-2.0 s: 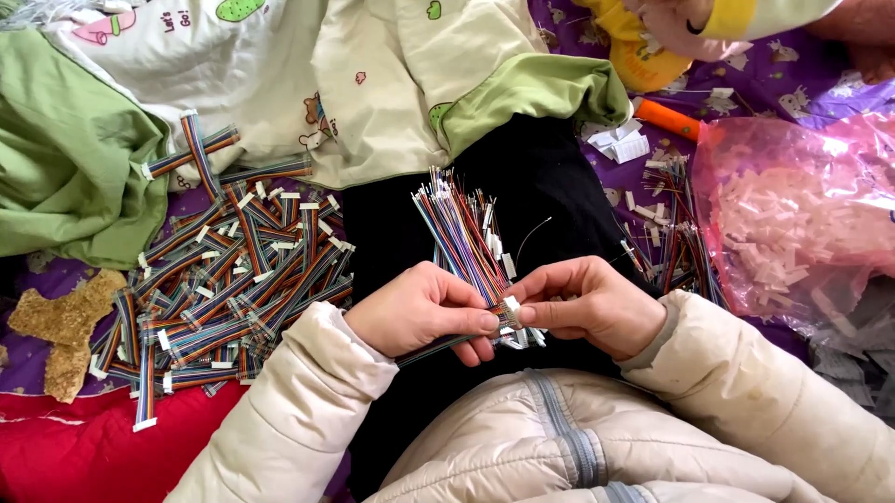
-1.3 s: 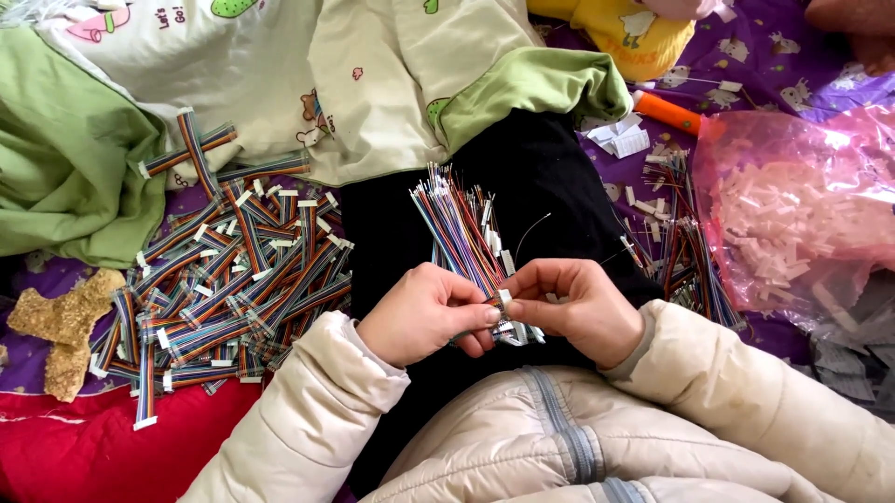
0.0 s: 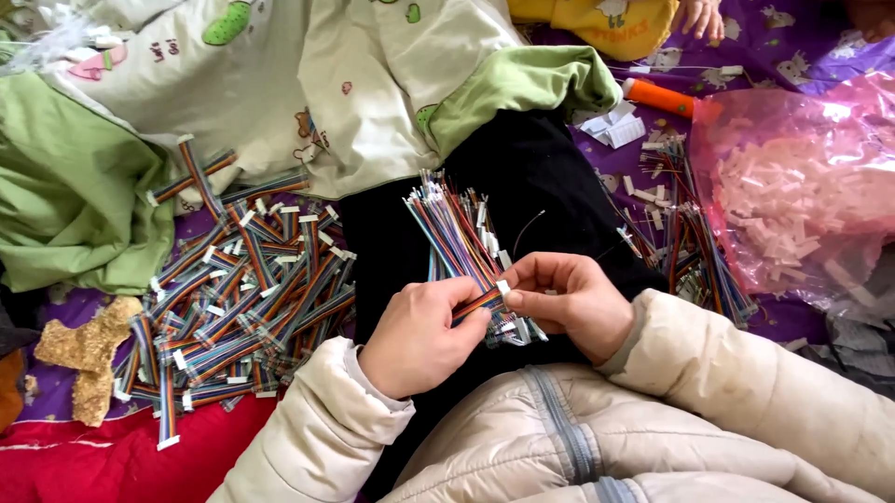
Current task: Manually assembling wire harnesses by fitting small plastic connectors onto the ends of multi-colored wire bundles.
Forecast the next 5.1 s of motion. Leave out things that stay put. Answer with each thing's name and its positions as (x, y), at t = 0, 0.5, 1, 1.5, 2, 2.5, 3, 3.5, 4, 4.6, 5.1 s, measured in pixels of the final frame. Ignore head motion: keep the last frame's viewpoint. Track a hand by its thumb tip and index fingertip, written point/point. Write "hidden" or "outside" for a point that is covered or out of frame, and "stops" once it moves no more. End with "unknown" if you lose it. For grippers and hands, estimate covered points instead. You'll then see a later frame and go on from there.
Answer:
multi-colored ribbon cable: (470, 306) (327, 278) hidden hidden hidden hidden hidden hidden hidden hidden hidden
multi-colored ribbon cable: hidden hidden (457, 257) (474, 233) (426, 287) (447, 336) (464, 317) (462, 328) (464, 334) stops
small white plastic connector: (503, 289) (343, 255) hidden hidden hidden hidden hidden hidden hidden hidden hidden
left hand: (483, 315)/(481, 329) (354, 287)/(357, 269) (488, 285)/(492, 296) (500, 288)/(522, 271) (397, 211)/(422, 209) (484, 279)/(494, 290) (493, 277)/(501, 306) (487, 276)/(502, 303) (500, 283)/(510, 294) (501, 288)/(508, 301) (500, 289)/(507, 293)
right hand: (509, 301)/(507, 290) (494, 315)/(510, 312) (514, 292)/(514, 330) (493, 311)/(500, 337) (490, 335)/(502, 362) (504, 254)/(493, 259) (489, 268)/(487, 265) (509, 256)/(498, 261) (496, 241)/(473, 263) (501, 248)/(495, 275) (495, 249)/(482, 269)

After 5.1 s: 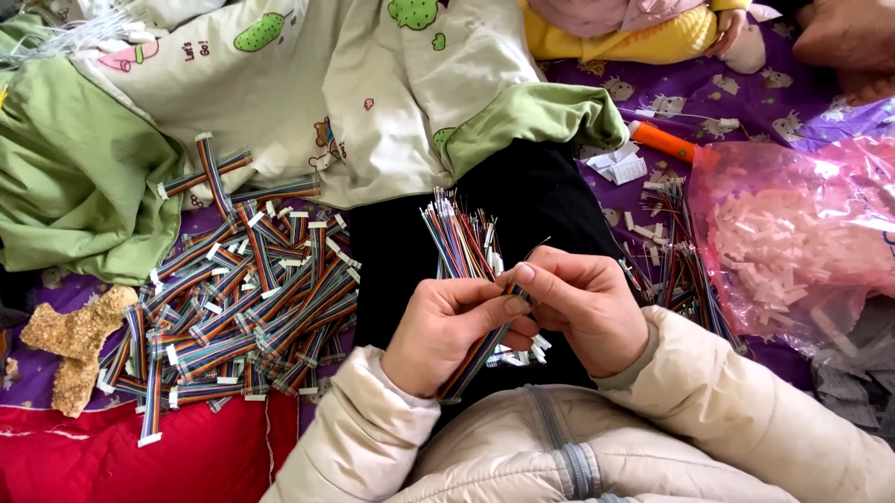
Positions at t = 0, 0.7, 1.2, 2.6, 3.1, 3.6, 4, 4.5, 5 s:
multi-colored ribbon cable: (482, 348) (490, 344) (450, 351) (448, 352) (447, 343) (447, 349) stops
small white plastic connector: hidden hidden (509, 287) (512, 312) (510, 305) (506, 308) (507, 309) (511, 315) (504, 316)
left hand: (518, 307)/(524, 312) (524, 299)/(534, 294) (491, 314)/(494, 323) (489, 333)/(491, 346) stops
right hand: (518, 269)/(503, 286) (528, 258)/(514, 287) (520, 297)/(494, 271) (523, 318)/(504, 305) (521, 313)/(501, 292) (517, 318)/(504, 300) (518, 317)/(507, 302) (518, 323)/(507, 305) (509, 323)/(503, 304)

